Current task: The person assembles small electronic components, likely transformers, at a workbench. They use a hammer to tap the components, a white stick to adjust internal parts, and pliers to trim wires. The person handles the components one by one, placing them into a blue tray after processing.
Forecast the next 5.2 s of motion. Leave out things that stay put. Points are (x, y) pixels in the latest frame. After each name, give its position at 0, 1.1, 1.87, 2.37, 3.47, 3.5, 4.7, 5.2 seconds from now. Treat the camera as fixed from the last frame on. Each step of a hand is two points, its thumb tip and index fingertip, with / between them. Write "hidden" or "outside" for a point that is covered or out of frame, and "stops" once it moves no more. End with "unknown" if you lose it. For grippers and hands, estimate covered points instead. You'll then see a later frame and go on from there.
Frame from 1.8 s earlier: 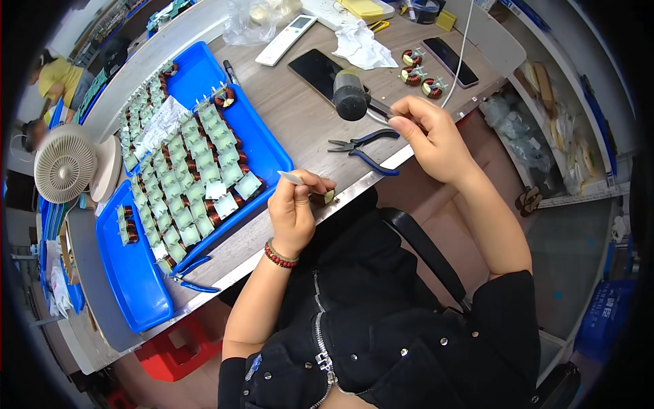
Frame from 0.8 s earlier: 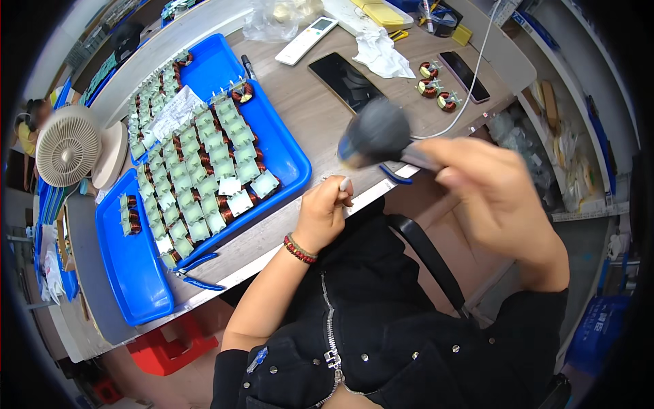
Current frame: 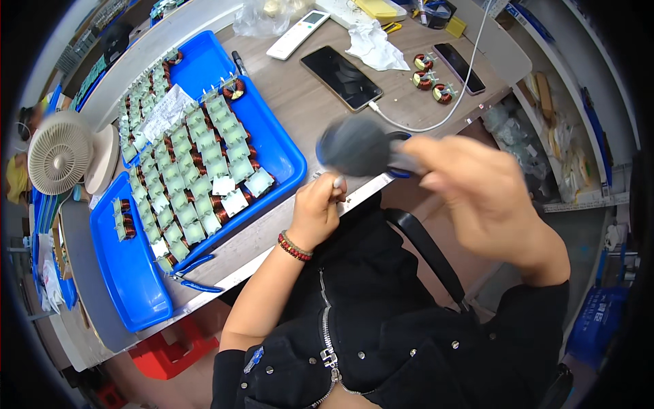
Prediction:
mallet with black handle and yellow tip: (396, 157) (407, 121) (410, 150) (456, 158) (392, 166) (401, 152) (374, 134) (374, 134)
white plastic stick: (338, 182) (315, 185) (350, 188) (346, 182) (342, 184) (342, 185) (350, 189) (357, 189)
left hand: (332, 188)/(341, 188) (322, 189)/(329, 188) (340, 196)/(345, 188) (335, 191)/(342, 184) (335, 196)/(341, 188) (332, 197)/(340, 189) (343, 209)/(322, 178) (353, 199)/(332, 172)
right hand: (431, 178)/(412, 151) (425, 142)/(412, 130) (429, 171)/(413, 142) (440, 190)/(422, 158) (431, 167)/(414, 143) (430, 164)/(412, 140) (337, 194)/(340, 189) (350, 193)/(350, 187)

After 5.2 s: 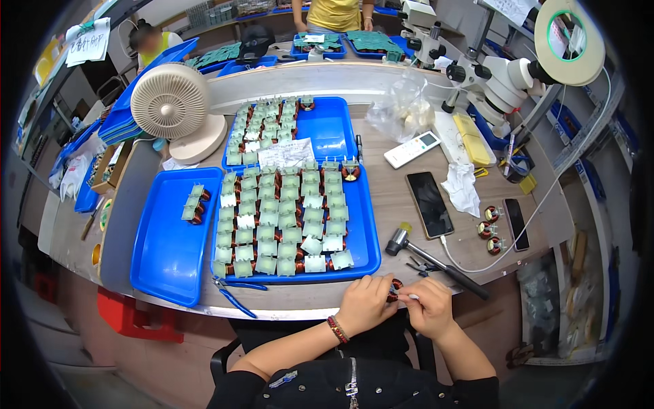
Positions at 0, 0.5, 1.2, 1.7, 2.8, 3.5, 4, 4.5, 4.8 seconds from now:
white plastic stick: (409, 297) (418, 302) (403, 302) hidden (430, 295) (421, 296) (417, 301) (417, 287) (417, 288)
copper coil with pale green base: (393, 290) (393, 289) (380, 295) (378, 291) (403, 282) stops
left hand: (395, 301)/(392, 275) (394, 301)/(393, 271) (370, 305)/(399, 259) (369, 306)/(387, 258) (397, 292)/(411, 267) (397, 293)/(408, 267) (398, 296)/(408, 267) (395, 291)/(405, 266) (405, 289)/(408, 283)
right hand: (402, 297)/(405, 293) (411, 302)/(416, 301) (400, 306)/(404, 277) (381, 306)/(390, 269) (420, 297)/(427, 291) (413, 295)/(419, 293) (412, 298)/(418, 296) (409, 288)/(413, 285) (410, 291)/(413, 286)

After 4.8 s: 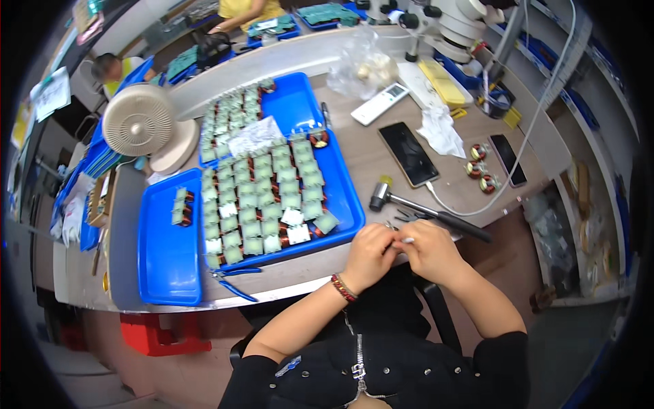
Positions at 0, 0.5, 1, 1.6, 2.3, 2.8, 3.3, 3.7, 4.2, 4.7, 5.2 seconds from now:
mallet with black handle and yellow tip: (427, 212) (414, 205) (486, 212) (486, 236) (474, 233) (474, 233) (448, 193) (415, 195) (428, 201) stops
white plastic stick: (407, 240) (399, 233) (402, 234) (404, 234) (406, 237) (409, 235) (406, 233) (407, 235) (406, 238) (423, 247) (458, 280)
copper coil with pale green base: (391, 235) hidden hidden hidden hidden hidden hidden hidden (389, 238) (390, 235) (372, 245)
left hand: (396, 244)/(397, 237) (398, 238)/(394, 238) (401, 238)/(394, 238) (401, 239)/(395, 239) (400, 241)/(394, 241) (401, 240)/(397, 240) (400, 237)/(395, 235) (401, 239)/(398, 234) (391, 255)/(388, 221) (389, 249)/(391, 208) (372, 260)/(369, 216)
right hand: (400, 244)/(402, 238) (403, 207)/(407, 198) (504, 230)/(500, 224) (480, 251)/(484, 237) (484, 247)/(483, 232) (483, 247)/(482, 238) (460, 203)/(458, 194) (414, 199)/(413, 186) (405, 242)/(402, 234) (416, 251)/(417, 241) (449, 298)/(465, 283)

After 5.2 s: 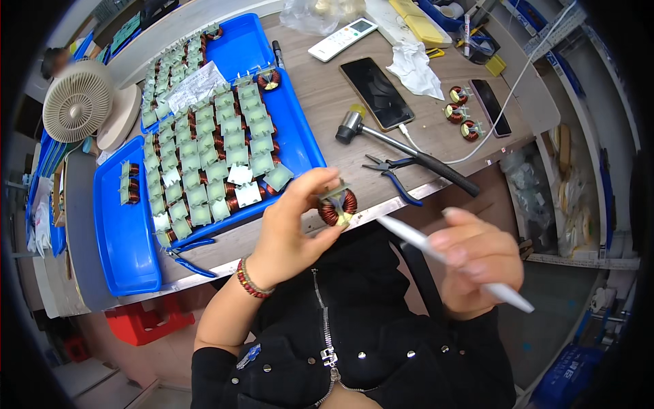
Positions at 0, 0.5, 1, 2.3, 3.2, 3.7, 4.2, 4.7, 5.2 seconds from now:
white plastic stick: (455, 263) (388, 229) (370, 235) (359, 213) (378, 248) (332, 238) (339, 266) (337, 275) (355, 264)
copper coil with pale green base: (337, 204) (324, 232) (312, 213) (304, 214) (279, 214) (271, 216) (269, 218) (278, 222) (273, 216)
left hand: (339, 221)/(332, 169) (328, 262)/(288, 176) (314, 230)/(293, 173) (266, 213)/(289, 181) (255, 198)/(288, 177) (245, 198)/(276, 183) (244, 200)/(273, 184) (254, 203)/(282, 189) (244, 192)/(280, 179)
right hand: (442, 285)/(465, 268) (341, 257)/(338, 202) (328, 233)/(323, 192) (318, 233)/(312, 187) (418, 265)/(344, 231) (302, 262)/(309, 225) (294, 258)/(306, 240) (291, 257)/(303, 246) (313, 270)/(319, 244)

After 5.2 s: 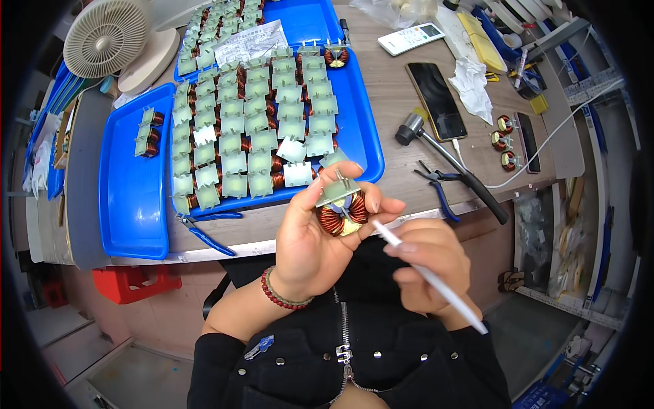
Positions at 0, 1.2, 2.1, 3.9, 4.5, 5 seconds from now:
white plastic stick: (429, 275) (402, 290) (395, 220) (373, 143) (354, 76) (418, 78)
copper coil with pale green base: (341, 209) (347, 222) (342, 215) (325, 135) (341, 61) (335, 58)
copper coil with pale green base: (145, 148) (145, 148) (145, 148) (145, 148) (150, 156) (183, 165)
left hand: (311, 175)/(357, 170) (321, 194)/(359, 188) (310, 173)/(360, 156) (279, 155)/(261, 122) (163, 149)/(137, 147) (139, 165)/(165, 130)
right hand: (382, 275)/(396, 250) (361, 260)/(368, 255) (346, 236)/(355, 189) (341, 148)/(334, 101) (344, 78)/(344, 54) (392, 45)/(393, 26)

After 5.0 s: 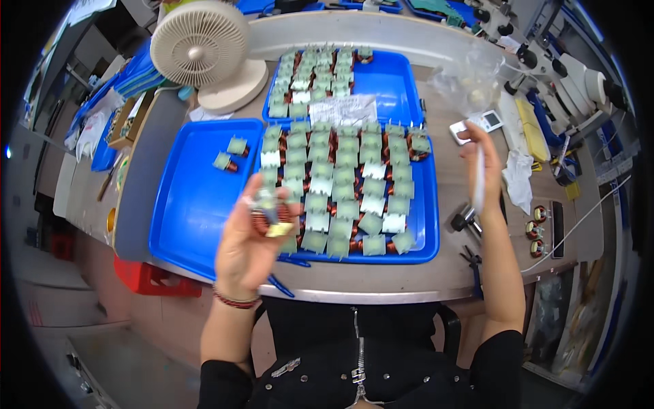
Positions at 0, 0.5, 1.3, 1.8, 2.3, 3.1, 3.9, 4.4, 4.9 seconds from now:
white plastic stick: (478, 176) (432, 290) (425, 352) (415, 353) (424, 333) (421, 344) (416, 347) (419, 352) (402, 343)
copper coil with pale green base: (271, 213) (382, 273) (385, 283) (381, 282) (381, 278) (381, 287) (380, 285) (371, 288) (372, 277)
left hand: (233, 204)/(258, 175) (355, 251)/(380, 208) (351, 249)/(402, 241) (348, 250)/(392, 243) (353, 253)/(393, 241) (354, 269)/(397, 245) (354, 259)/(396, 243) (342, 251)/(397, 243) (348, 252)/(390, 240)
right hand: (463, 144)/(466, 124) (386, 301)/(402, 258) (382, 337)/(392, 323) (379, 330)/(394, 323) (383, 309)/(398, 307) (376, 316)/(389, 311) (381, 320)/(390, 315) (379, 326)/(391, 322) (377, 309)/(380, 303)

